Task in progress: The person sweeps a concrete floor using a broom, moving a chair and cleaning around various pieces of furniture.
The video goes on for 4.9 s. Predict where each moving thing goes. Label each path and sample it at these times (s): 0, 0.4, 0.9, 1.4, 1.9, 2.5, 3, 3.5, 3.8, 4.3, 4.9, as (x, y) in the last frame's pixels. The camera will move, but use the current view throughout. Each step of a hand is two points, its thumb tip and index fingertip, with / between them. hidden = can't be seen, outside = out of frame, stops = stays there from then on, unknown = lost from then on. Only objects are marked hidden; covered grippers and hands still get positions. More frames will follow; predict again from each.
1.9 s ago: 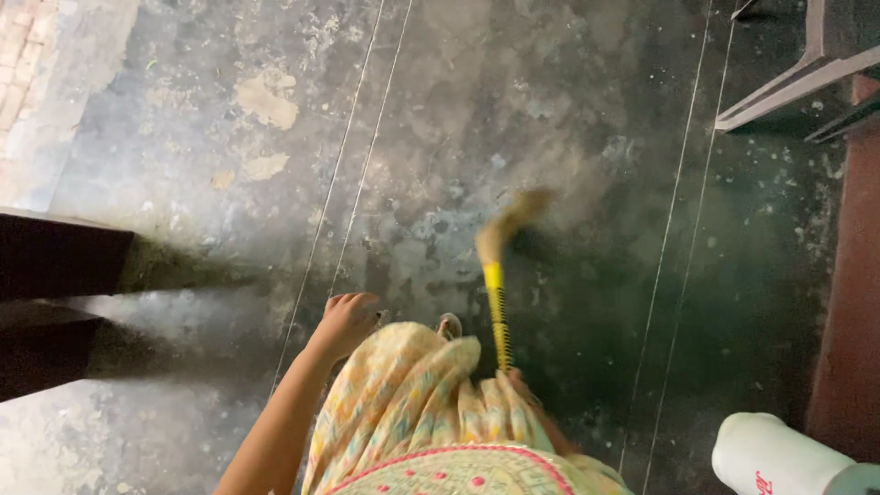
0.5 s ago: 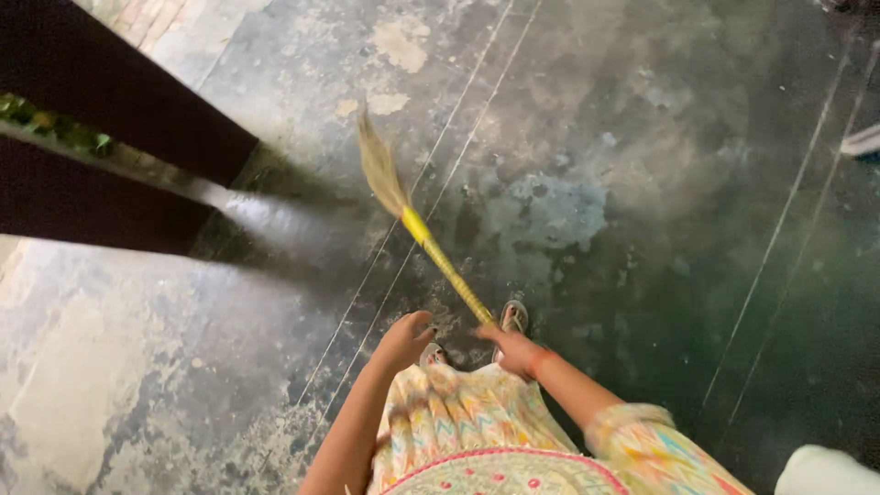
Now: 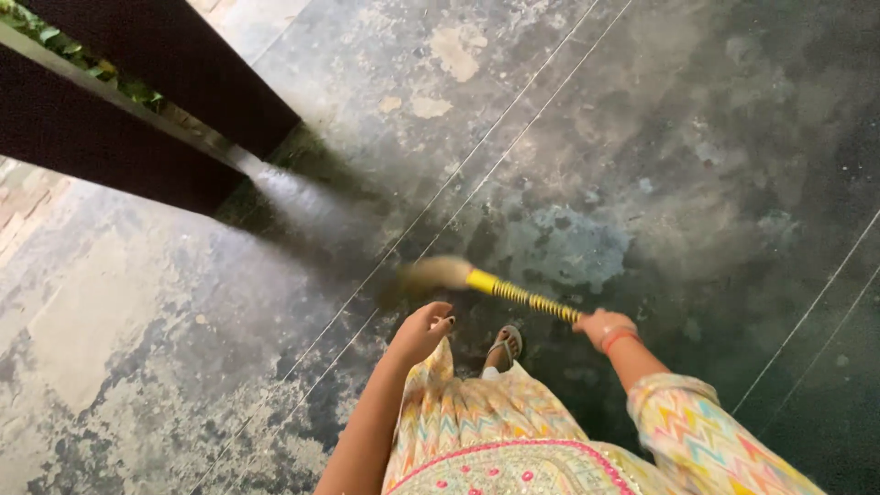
grass broom with yellow and black handle: (481, 281) (589, 172) (690, 418) (577, 197) (730, 239) (816, 315) (662, 162) (860, 258) (865, 321) (668, 151) (788, 191)
left hand: (449, 323)/(448, 308) (497, 304)/(496, 293) (577, 283)/(582, 273) (551, 201)/(553, 193) (708, 193)/(714, 185) (791, 156)/(800, 142) (752, 110)/(756, 99) (787, 144)/(786, 135) (777, 124)/(778, 114) (757, 82)/(766, 59) (772, 150)/(779, 121)
right hand: (579, 330)/(576, 325) (628, 305)/(637, 280) (627, 416)/(616, 429) (576, 283)/(581, 287) (674, 371)/(701, 360) (745, 348)/(740, 359) (711, 225)/(707, 237) (784, 357)/(799, 365) (790, 330)/(780, 341) (700, 219)/(701, 228) (777, 322)/(798, 320)

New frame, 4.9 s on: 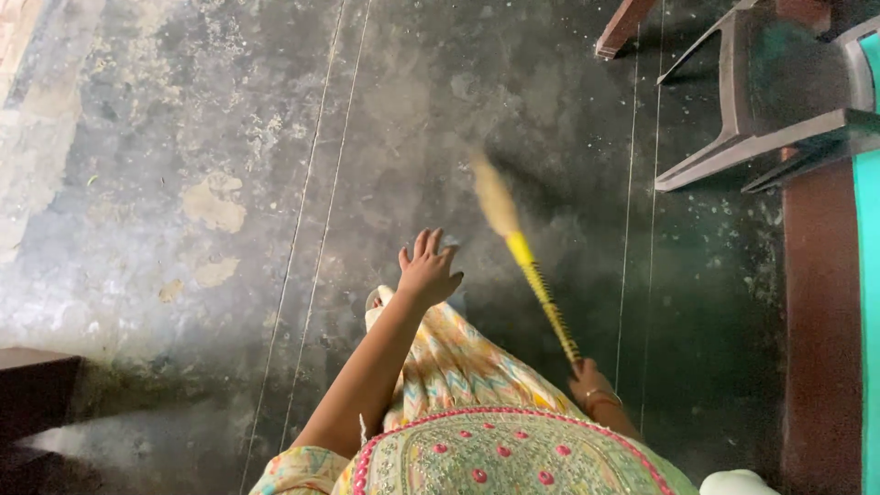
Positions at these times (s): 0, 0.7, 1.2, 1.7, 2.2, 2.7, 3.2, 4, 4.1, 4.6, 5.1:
grass broom with yellow and black handle: (520, 249) (483, 229) (386, 265) (586, 277) (496, 232) (373, 210) (593, 302) (342, 244) (349, 237) (616, 302) (620, 288)
left hand: (458, 277)/(453, 245) (383, 247)/(379, 218) (387, 256)/(379, 227) (438, 282)/(433, 253) (365, 266)/(360, 240) (360, 275)/(353, 251) (436, 285)/(435, 260) (358, 273)/(355, 250) (369, 272)/(365, 250) (481, 291)/(483, 267) (459, 255)/(461, 234)
right hand: (563, 375)/(578, 361) (485, 313)/(496, 311) (471, 296)/(469, 283) (570, 365)/(584, 364) (490, 315)/(501, 308) (454, 277)/(462, 275) (566, 371)/(572, 379) (425, 298)/(435, 298) (444, 304)/(451, 304) (579, 402)/(595, 406) (572, 336)/(576, 345)

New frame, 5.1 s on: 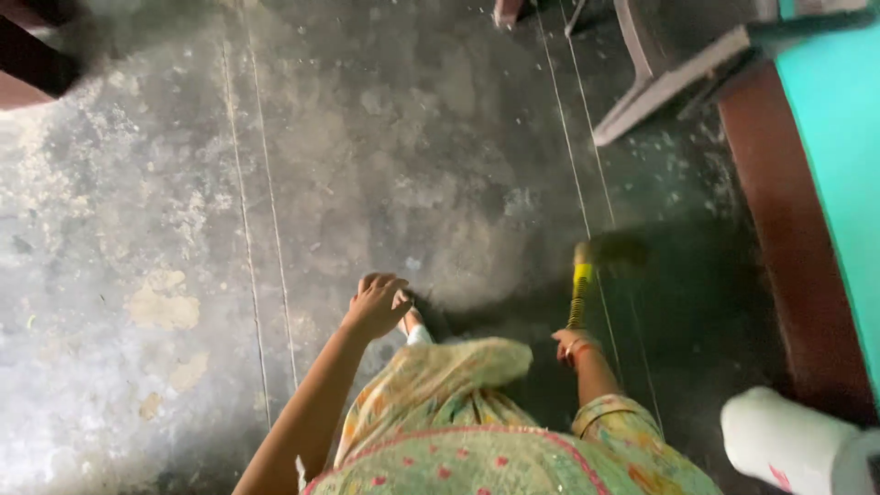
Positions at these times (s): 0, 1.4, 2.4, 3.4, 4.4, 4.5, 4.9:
grass broom with yellow and black handle: (583, 275) (568, 134) (493, 69) outside outside outside outside
left hand: (408, 309)/(405, 285) (419, 165)/(413, 153) (370, 88)/(367, 86) (383, 21)/(380, 22) outside outside outside
right hand: (552, 337)/(558, 345) (552, 205)/(560, 209) (517, 154)/(529, 158) (507, 79)/(512, 59) outside outside outside

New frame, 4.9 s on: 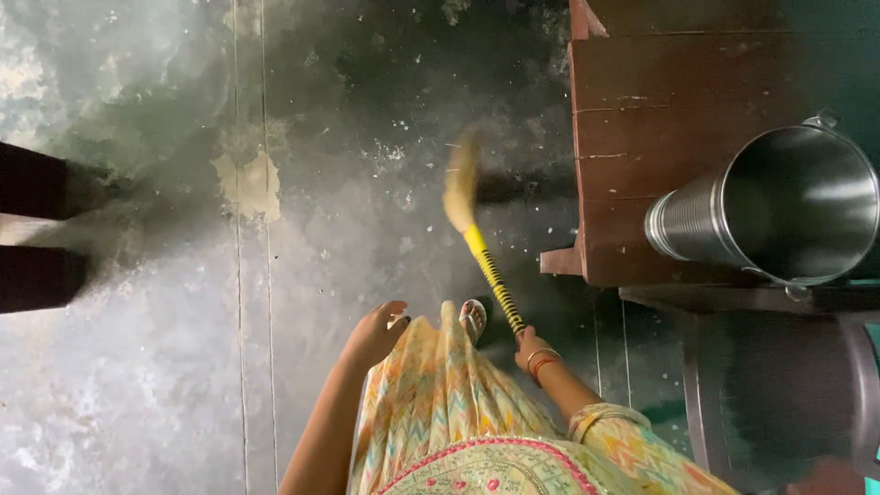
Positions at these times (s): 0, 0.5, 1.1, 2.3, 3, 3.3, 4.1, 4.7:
grass broom with yellow and black handle: (474, 241) (517, 191) (460, 190) (452, 132) (413, 176) (488, 133) (297, 226) (366, 110)
left hand: (404, 323)/(403, 307) (421, 278)/(423, 272) (393, 244)/(395, 236) (397, 233)/(397, 224) (399, 255)/(398, 245) (370, 241)/(370, 232) (340, 256)/(333, 245) (281, 234)/(267, 221)
right hand: (515, 347)/(525, 333) (521, 318)/(534, 317) (499, 298)/(511, 286) (501, 228)/(507, 220) (505, 282)/(501, 250) (490, 208)/(499, 213) (417, 236)/(403, 220) (408, 182)/(412, 174)

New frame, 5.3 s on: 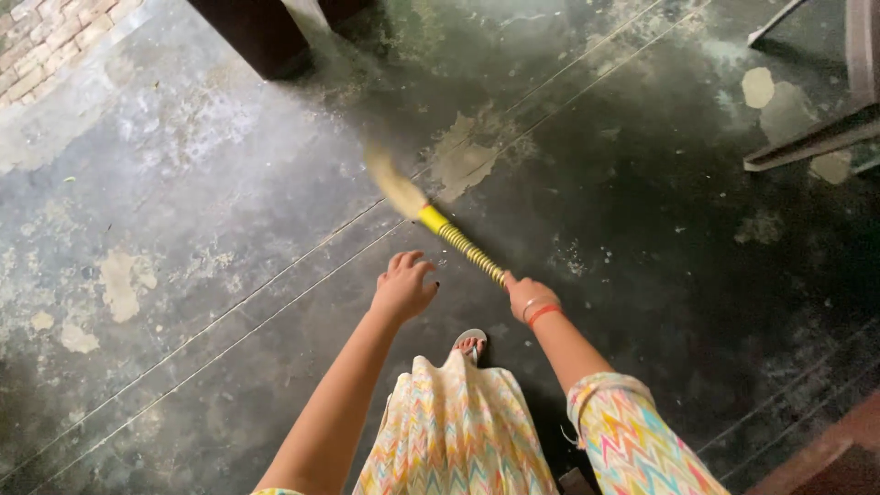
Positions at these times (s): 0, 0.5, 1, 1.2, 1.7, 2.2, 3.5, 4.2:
grass broom with yellow and black handle: (433, 219) (600, 337) (548, 339) (453, 331) (543, 388) (530, 409) (324, 437) outside
left hand: (435, 289)/(433, 270) (457, 371)/(460, 350) (422, 403)/(427, 381) (404, 415)/(409, 393) (424, 456)/(430, 433) (372, 476)/(381, 453) outside outside
right hand: (518, 294)/(513, 271) (573, 493)/(592, 489) (533, 462)/(547, 450) (492, 444)/(500, 426) outside outside outside outside

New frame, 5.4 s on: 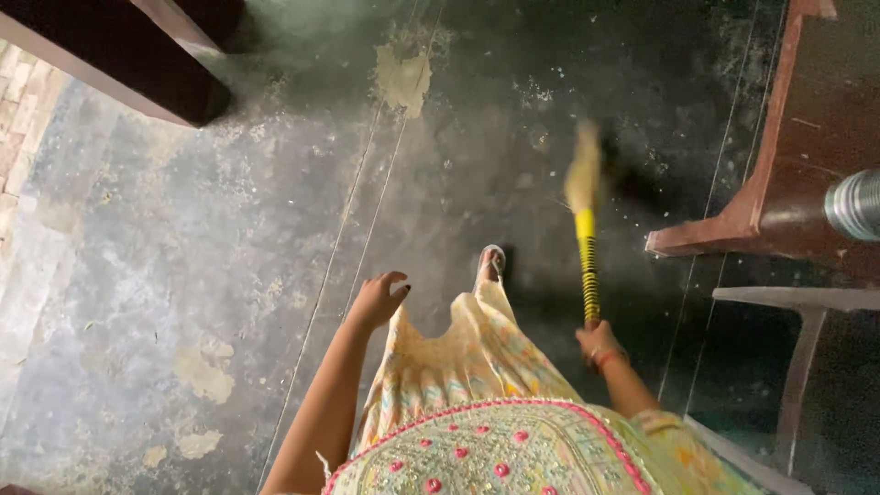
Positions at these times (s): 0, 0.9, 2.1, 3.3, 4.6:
grass broom with yellow and black handle: (584, 223) (397, 200) (375, 144) (341, 215) (380, 125)
left hand: (406, 291)/(403, 277) (419, 167)/(415, 161) (402, 85)/(394, 79) (344, 201)/(341, 196) (352, 145)/(347, 139)
right hand: (574, 326)/(590, 322) (497, 220)/(496, 214) (460, 140)/(467, 140) (462, 216)/(451, 203) (510, 180)/(506, 168)

